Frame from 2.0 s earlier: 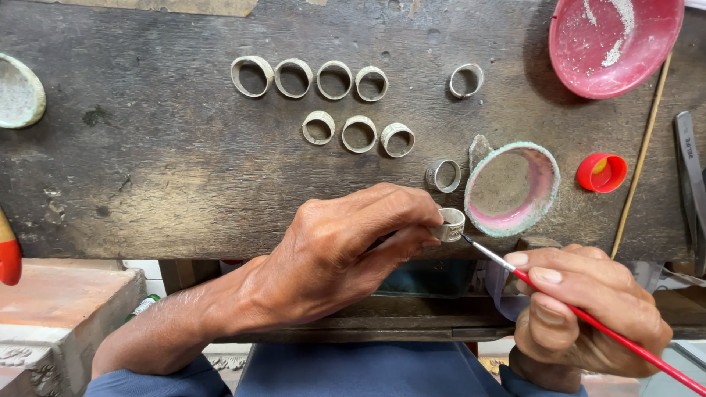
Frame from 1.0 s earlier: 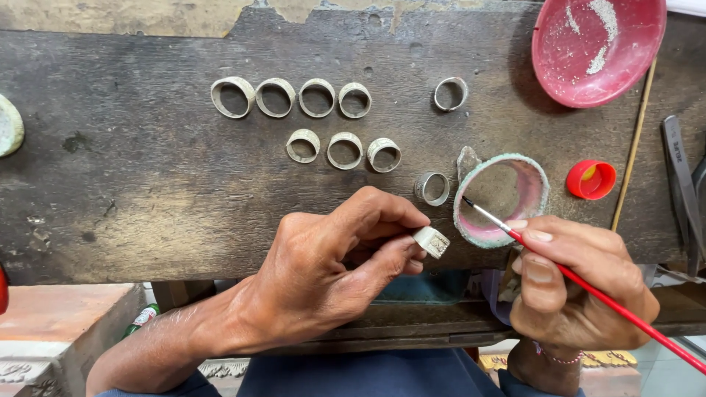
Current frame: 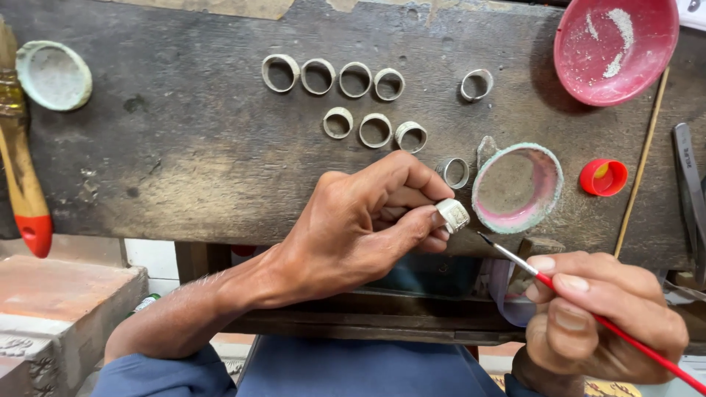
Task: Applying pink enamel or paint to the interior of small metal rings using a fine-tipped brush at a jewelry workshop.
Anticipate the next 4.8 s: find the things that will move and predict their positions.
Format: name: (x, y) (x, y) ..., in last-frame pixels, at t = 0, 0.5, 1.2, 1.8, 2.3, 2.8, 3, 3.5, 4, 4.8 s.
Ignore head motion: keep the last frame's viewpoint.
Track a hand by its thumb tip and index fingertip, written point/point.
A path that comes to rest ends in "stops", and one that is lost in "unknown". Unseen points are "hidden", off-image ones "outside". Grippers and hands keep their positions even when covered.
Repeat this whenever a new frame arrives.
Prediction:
thin red paintbrush: (596, 316) (585, 324) (580, 318) (577, 316) (578, 316) (598, 279) (601, 272) (588, 271) (583, 270) (597, 297)
right hand: (575, 298)/(580, 291) (558, 287)/(557, 284) (547, 288)/(548, 283) (546, 296)/(544, 286) (550, 304)/(548, 285) (574, 246)/(569, 248) (569, 234)/(568, 238) (558, 238)/(563, 239) (556, 237)/(557, 237) (579, 276)/(578, 271)

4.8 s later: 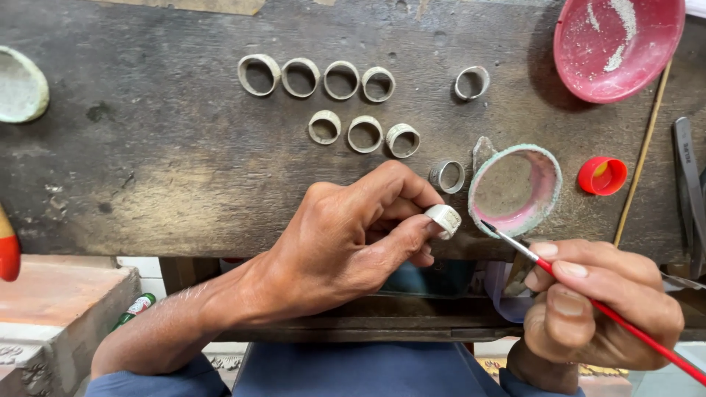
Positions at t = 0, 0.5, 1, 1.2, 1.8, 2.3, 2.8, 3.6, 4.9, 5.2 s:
thin red paintbrush: (598, 305) (581, 321) (576, 320) (579, 323) (578, 322) (578, 319) (576, 317) (589, 301) (592, 256) (596, 255)
right hand: (580, 284)/(578, 277) (550, 294)/(552, 288) (542, 292)/(547, 287) (546, 291)/(544, 286) (549, 293)/(546, 286) (549, 292)/(548, 286) (548, 289)/(549, 287) (570, 288)/(570, 275) (574, 235)/(568, 230) (586, 239)/(580, 237)

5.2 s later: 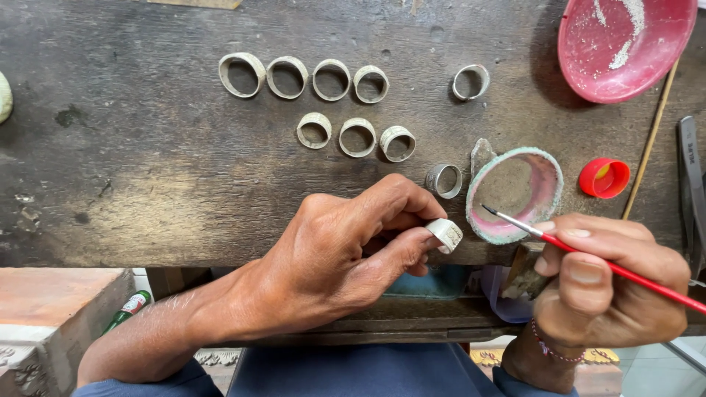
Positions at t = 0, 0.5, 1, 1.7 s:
thin red paintbrush: (601, 262) (600, 330) (589, 336) (588, 336)
right hand: (591, 246)/(584, 243) (585, 314)/(585, 298) (557, 313)/(551, 292) (555, 315)/(545, 290)

